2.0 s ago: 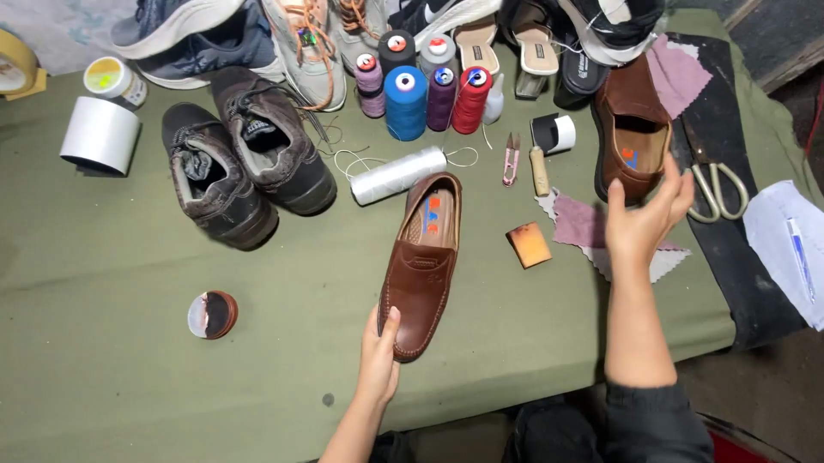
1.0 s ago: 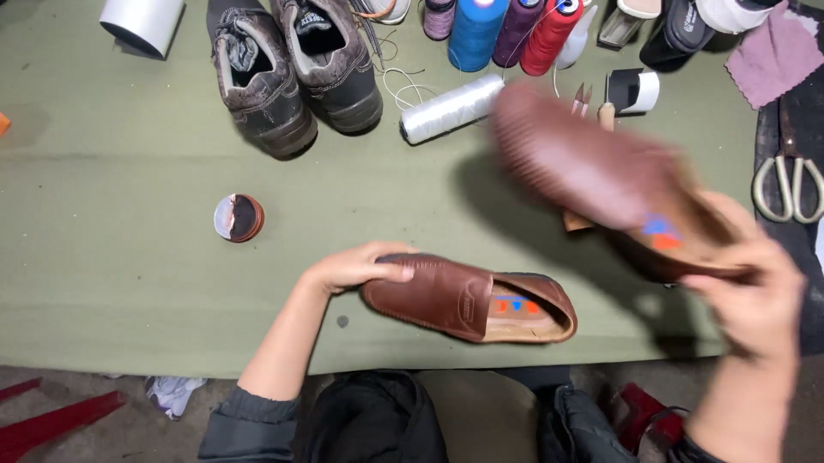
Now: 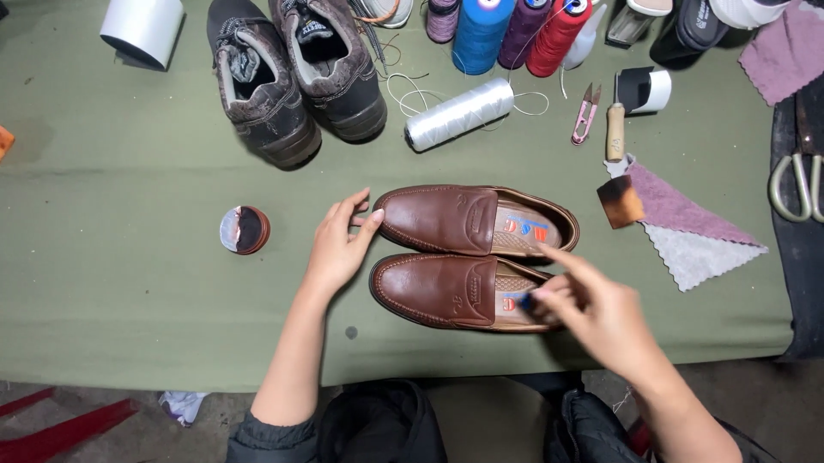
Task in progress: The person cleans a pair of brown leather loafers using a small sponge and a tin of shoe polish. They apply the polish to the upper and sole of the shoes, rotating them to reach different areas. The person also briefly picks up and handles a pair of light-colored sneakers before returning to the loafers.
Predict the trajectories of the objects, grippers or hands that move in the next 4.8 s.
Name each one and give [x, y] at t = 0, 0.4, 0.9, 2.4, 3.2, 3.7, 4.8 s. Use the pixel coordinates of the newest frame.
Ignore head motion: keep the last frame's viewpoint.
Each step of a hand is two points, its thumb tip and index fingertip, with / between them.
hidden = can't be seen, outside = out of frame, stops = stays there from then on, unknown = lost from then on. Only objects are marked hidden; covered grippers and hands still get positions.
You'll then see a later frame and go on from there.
brown leather loafer: [466, 293] [470, 298] [517, 313] [421, 69] [526, 148] [561, 232] [716, 153]
brown leather loafer: [475, 221] [481, 223] [440, 224] [341, 108] [429, 161] [399, 232] [458, 216]
left hand: [381, 213]/[368, 194] [352, 237]/[356, 219] [342, 236]/[393, 228] [369, 130]/[340, 119] [420, 188]/[406, 174] [359, 231]/[392, 212] [420, 196]/[455, 191]
right hand: [538, 299]/[537, 249] [463, 256]/[468, 225] [480, 211]/[470, 236] [429, 174]/[472, 109] [548, 186]/[555, 151] [588, 252]/[598, 221] [715, 191]/[724, 179]

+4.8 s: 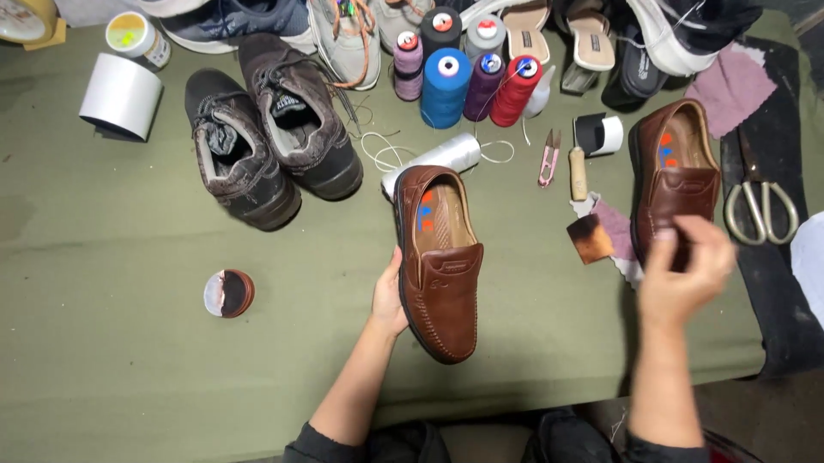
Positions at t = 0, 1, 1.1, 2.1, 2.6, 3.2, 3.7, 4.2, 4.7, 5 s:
small orange polish-stained sponge: [590, 239] [466, 332] [504, 283] [430, 325] [431, 277] [465, 324] [491, 361] [512, 314] [503, 266] [499, 305]
right hand: [674, 231]/[681, 220] [467, 319]/[462, 314] [498, 296]/[497, 290] [435, 322]/[422, 322] [445, 305]/[433, 306] [446, 342]/[442, 345] [493, 349]/[496, 350] [514, 324]/[508, 313] [494, 287]/[489, 280] [501, 321]/[504, 320]

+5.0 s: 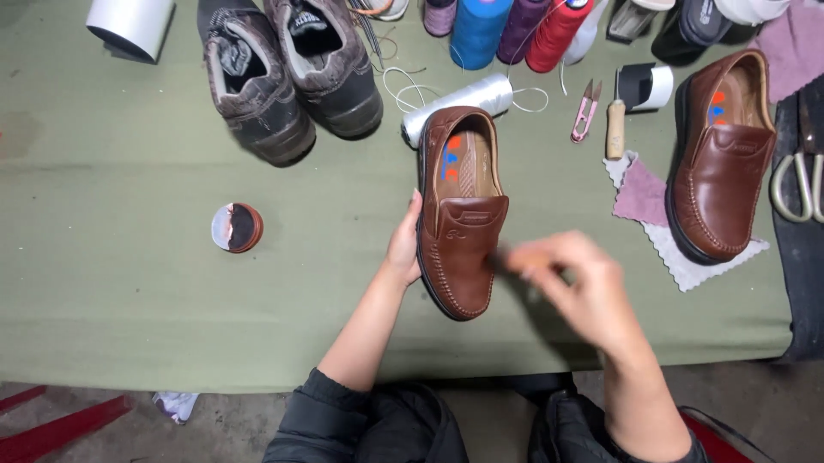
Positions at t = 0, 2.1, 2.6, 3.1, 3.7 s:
small orange polish-stained sponge: [519, 260] [480, 274] [477, 265] [499, 259] [509, 232]
right hand: [519, 277]/[522, 276] [465, 285]/[466, 269] [470, 278]/[467, 269] [494, 274]/[494, 262] [511, 269]/[519, 223]

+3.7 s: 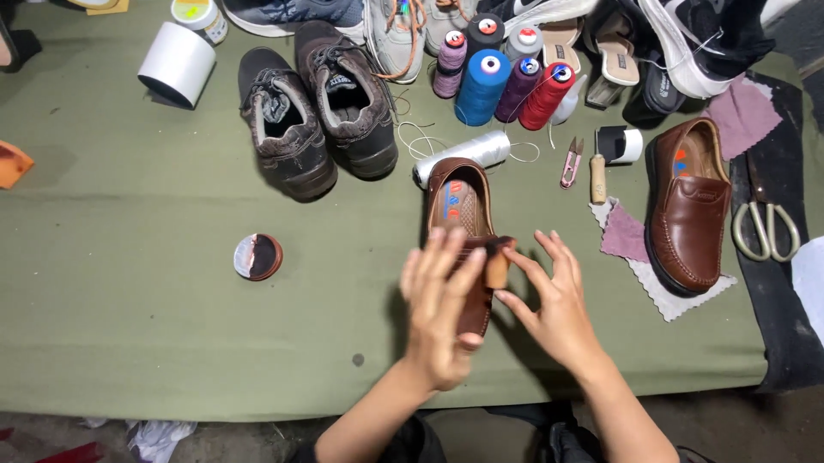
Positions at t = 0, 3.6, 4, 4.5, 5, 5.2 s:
brown leather loafer: [461, 234] [447, 241] [448, 246] [437, 245] stops
small orange polish-stained sponge: [498, 262] [533, 260] [529, 264] stops
left hand: [474, 343]/[481, 257] [448, 314]/[410, 239] [460, 314]/[416, 242] [447, 302]/[411, 241] stops
right hand: [501, 295]/[507, 253] [803, 340]/[745, 261] [521, 271]/[543, 239] [506, 279]/[527, 256] [503, 284]/[538, 262] [507, 284]/[535, 263]

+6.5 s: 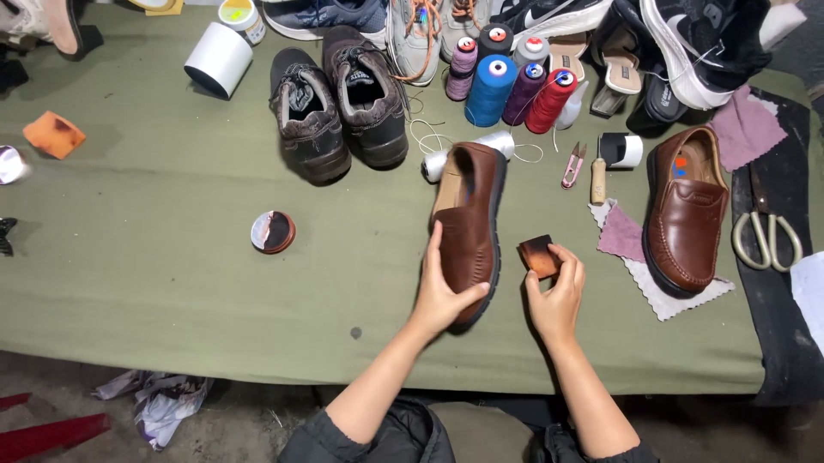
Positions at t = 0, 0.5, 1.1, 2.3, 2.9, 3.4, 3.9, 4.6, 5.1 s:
brown leather loafer: [466, 234] [503, 252] [498, 262] stops
small orange polish-stained sponge: [538, 257] [556, 255] [548, 255] [547, 242] [549, 246] [549, 249] [546, 252] stops
light grey sneaker with orange laces: [413, 39] [413, 39] [413, 39] [413, 39] outside outside outside outside outside
light grey sneaker with orange laces: [462, 19] [462, 19] [462, 19] [462, 19] [462, 19] [462, 19] [462, 19] outside outside
left hand: [487, 289]/[437, 221] [497, 319]/[476, 239] [493, 234]/[445, 176] [428, 16]/outside [433, 12]/outside [429, 15]/[432, 20] [430, 15]/outside [436, 1]/outside [437, 9]/outside
right hand: [532, 273]/[552, 248] [551, 271]/[574, 251] [540, 273]/[554, 249] [536, 267]/[550, 251] [539, 269]/[553, 256] [539, 271]/[553, 258] [537, 271]/[551, 258] [537, 276]/[550, 261] [535, 278]/[548, 264]

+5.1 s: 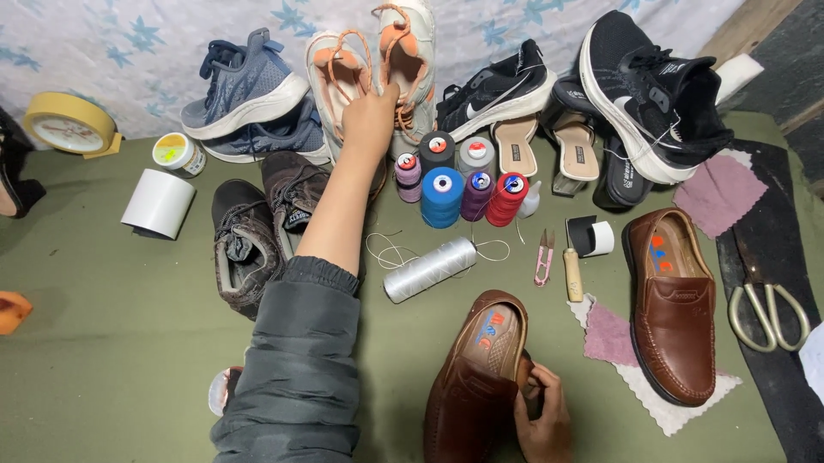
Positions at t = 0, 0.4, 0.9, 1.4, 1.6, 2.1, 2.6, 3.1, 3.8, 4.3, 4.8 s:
small orange polish-stained sponge: [524, 370] [524, 372] [525, 373] [524, 372] [522, 372] [523, 372] [518, 368] [541, 370] [493, 403] [496, 408] [472, 427]
light grey sneaker with orange laces: [342, 90] [348, 90] [342, 89] [346, 92] [340, 92] [338, 96] [355, 153] stops
light grey sneaker with orange laces: [407, 71] [414, 69] [429, 74] [457, 94] [443, 78] [458, 84] [413, 168] stops
left hand: [371, 114]/[388, 94] [378, 124]/[391, 113] [382, 112]/[395, 94] [397, 114]/[413, 88] [394, 110]/[401, 78] [397, 107]/[426, 66] [437, 304]/[446, 276] [484, 460]/[427, 390] [452, 445]/[433, 393] [447, 444]/[433, 394] [437, 448]/[429, 397]
right hand: [519, 392]/[531, 372] [521, 391]/[530, 371] [518, 390]/[532, 372] [517, 390]/[530, 371] [516, 389]/[528, 370] [515, 389]/[528, 372] [511, 387]/[524, 368] [551, 390]/[565, 370] [484, 429]/[494, 412] [528, 405]/[529, 386] [474, 439]/[477, 417]

